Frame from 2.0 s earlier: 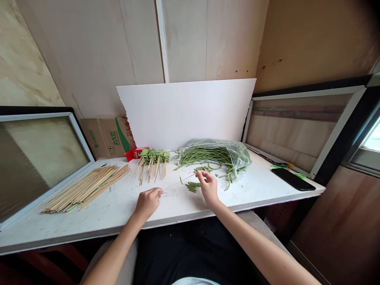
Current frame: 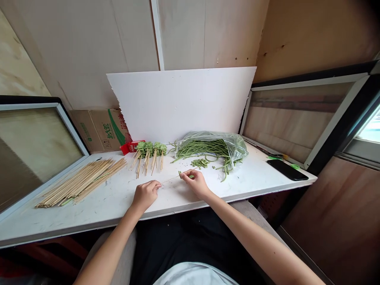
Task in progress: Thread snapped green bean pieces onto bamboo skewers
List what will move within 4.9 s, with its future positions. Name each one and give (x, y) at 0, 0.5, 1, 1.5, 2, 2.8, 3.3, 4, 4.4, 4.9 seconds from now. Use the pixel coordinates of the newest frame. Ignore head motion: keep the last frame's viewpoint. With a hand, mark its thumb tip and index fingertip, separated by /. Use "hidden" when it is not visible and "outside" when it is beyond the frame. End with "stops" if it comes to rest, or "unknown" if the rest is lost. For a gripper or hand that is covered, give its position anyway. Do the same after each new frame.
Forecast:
bamboo skewer: (175, 180) (173, 171) (174, 170) (177, 171) (177, 172) (177, 172) (177, 173) stops
green bean piece: hidden (200, 177) (200, 164) (198, 164) (198, 165) (198, 166) stops
right hand: (181, 174)/(182, 177) (202, 178)/(202, 178) (198, 166)/(198, 165) (201, 162)/(198, 164) (201, 163)/(197, 165) (200, 163)/(197, 166) (198, 165)/(197, 166) stops

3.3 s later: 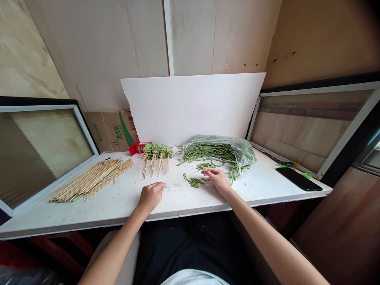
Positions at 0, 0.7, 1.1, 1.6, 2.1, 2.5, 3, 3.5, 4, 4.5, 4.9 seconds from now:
green bean piece: (203, 172) (202, 171) (202, 172) (202, 171) (200, 169) (193, 172) (190, 177) (188, 178) (185, 172) (186, 173) (187, 175)
left hand: (162, 186)/(167, 186) (161, 186)/(167, 186) (161, 186)/(167, 187) (160, 188)/(166, 189) (156, 191)/(165, 189) stops
right hand: (204, 169)/(202, 170) (204, 168)/(203, 171) (204, 169)/(201, 170) (203, 169)/(201, 171) (201, 169)/(200, 170) (193, 173)/(192, 175) (191, 177)/(190, 177) (189, 178)/(188, 181) (203, 173)/(200, 172) (202, 174)/(204, 175) (206, 168)/(205, 173)

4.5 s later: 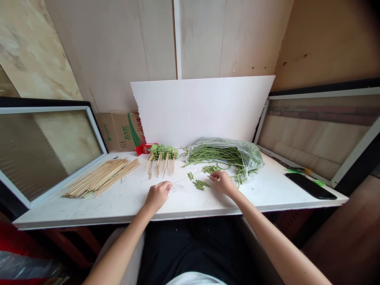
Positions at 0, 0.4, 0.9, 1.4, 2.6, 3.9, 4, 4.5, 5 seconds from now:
left hand: (163, 190)/(171, 188) (163, 190)/(172, 188) (163, 190)/(172, 188) (164, 190)/(172, 188) (164, 189)/(171, 190) (162, 191)/(171, 189) (162, 191)/(171, 190) (162, 191)/(170, 190) (171, 186)/(172, 187)
right hand: (208, 177)/(210, 178) (213, 171)/(211, 175) (212, 172)/(212, 177) (212, 172)/(213, 177) (210, 174)/(212, 177) (209, 171)/(208, 174) stops

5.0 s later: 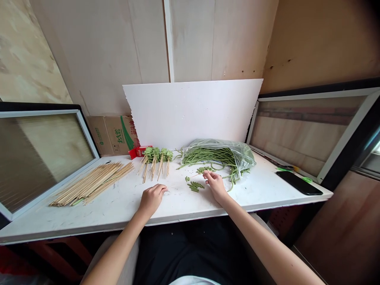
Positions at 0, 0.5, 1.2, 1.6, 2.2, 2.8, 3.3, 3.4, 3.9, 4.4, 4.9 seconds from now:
green bean piece: (204, 173) (202, 174) (204, 173) (201, 174) (194, 177) (193, 179) (190, 182) (190, 181) (188, 177) stops
green bean piece: hidden hidden hidden hidden hidden hidden hidden hidden hidden (201, 184) (204, 176)
left hand: (165, 189)/(166, 190) (156, 193)/(164, 192) (166, 190)/(167, 191) (159, 190)/(165, 193) (162, 190)/(167, 192) (167, 191)/(169, 194) stops
right hand: (205, 171)/(203, 174) (202, 172)/(201, 175) (204, 171)/(202, 174) (201, 173)/(200, 176) (194, 178)/(193, 181) (193, 178)/(193, 181) (190, 181)/(190, 184) (190, 181)/(190, 184) (197, 177)/(193, 177) (204, 187)/(202, 186) (205, 178)/(203, 176)

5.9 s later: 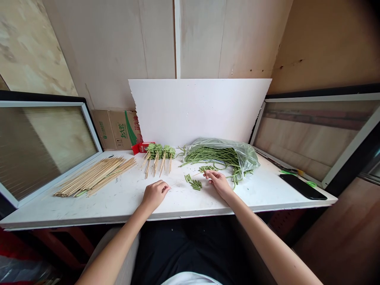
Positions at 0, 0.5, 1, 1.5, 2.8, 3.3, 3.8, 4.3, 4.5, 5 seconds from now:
green bean piece: (205, 173) (205, 174) (206, 175) (206, 173) (204, 175) (203, 174) (204, 175) (204, 174) (202, 174) (195, 178)
right hand: (207, 171)/(204, 174) (207, 172)/(204, 174) (207, 173)/(206, 176) (207, 172)/(205, 174) (204, 173)/(203, 174) (203, 173)/(202, 174) (203, 174)/(203, 176) (204, 173)/(203, 173) (202, 174)/(201, 175) (196, 178)/(196, 182)

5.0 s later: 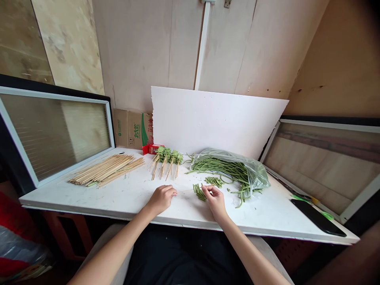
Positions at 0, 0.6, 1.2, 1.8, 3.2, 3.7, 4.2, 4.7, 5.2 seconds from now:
green bean piece: hidden (204, 194) (206, 195) (213, 183) (212, 184) stops
right hand: (203, 187)/(203, 192) (208, 188)/(207, 188) (207, 197)/(208, 198) (214, 183)/(212, 181) stops

